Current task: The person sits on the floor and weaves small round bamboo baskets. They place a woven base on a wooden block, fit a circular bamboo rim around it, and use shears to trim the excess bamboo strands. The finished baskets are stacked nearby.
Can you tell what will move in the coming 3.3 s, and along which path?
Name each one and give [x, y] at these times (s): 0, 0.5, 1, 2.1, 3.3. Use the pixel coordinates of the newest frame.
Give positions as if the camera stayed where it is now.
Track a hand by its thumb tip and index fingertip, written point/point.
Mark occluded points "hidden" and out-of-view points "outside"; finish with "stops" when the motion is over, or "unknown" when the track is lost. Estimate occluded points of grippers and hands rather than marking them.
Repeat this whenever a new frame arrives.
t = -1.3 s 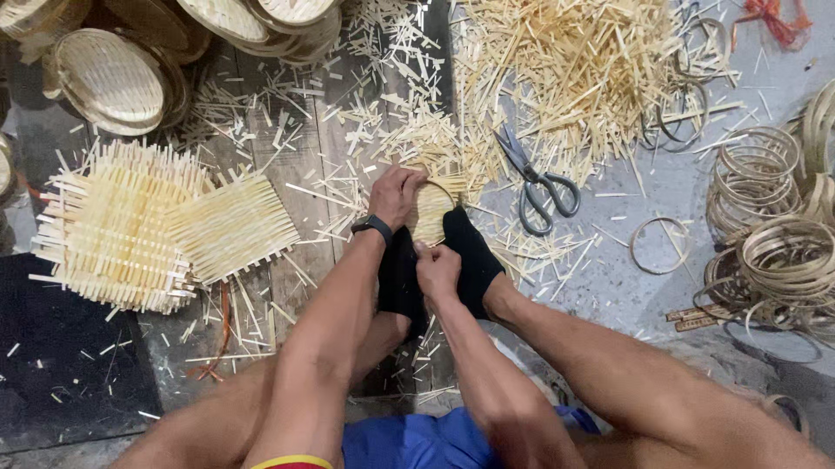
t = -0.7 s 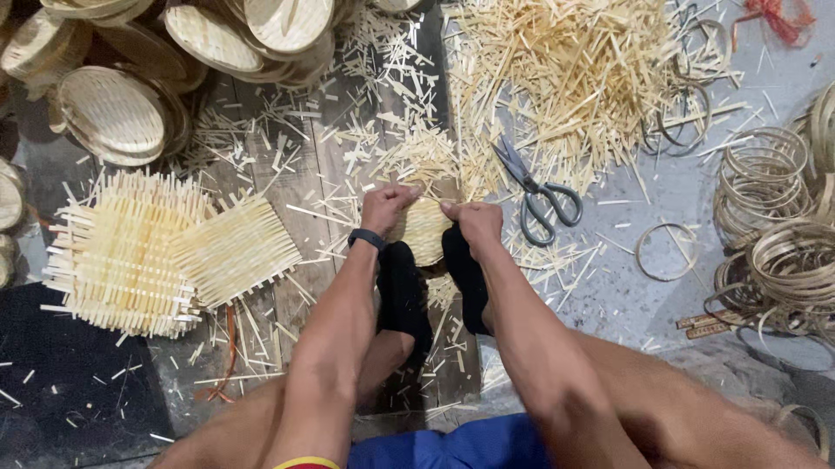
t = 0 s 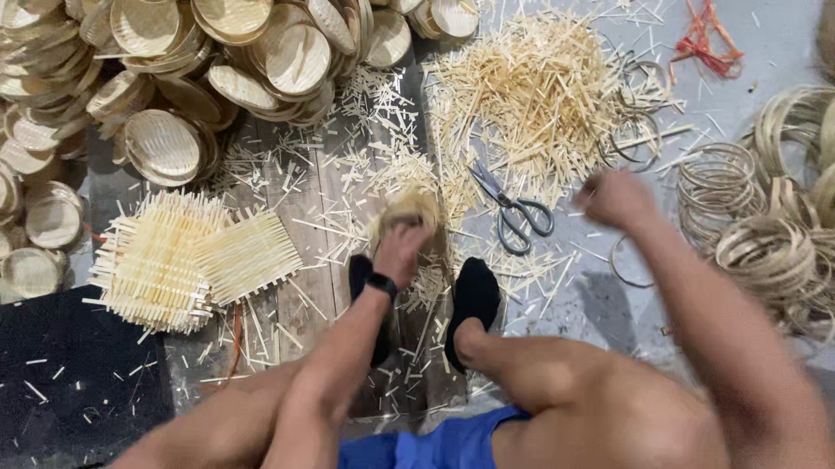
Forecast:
small woven bamboo basket with round rim: [406, 221] [423, 232] [422, 224] [417, 222] [416, 238]
metal shears: [510, 210] [511, 221] [485, 247] [463, 225] [465, 230]
left hand: [412, 237]/[433, 228] [427, 252]/[430, 218] [431, 240]/[419, 209] [429, 240]/[429, 215] [422, 255]/[419, 225]
right hand: [575, 200]/[587, 197] [528, 260]/[536, 236] [486, 265]/[507, 250] [483, 241]/[499, 231] [483, 242]/[501, 228]

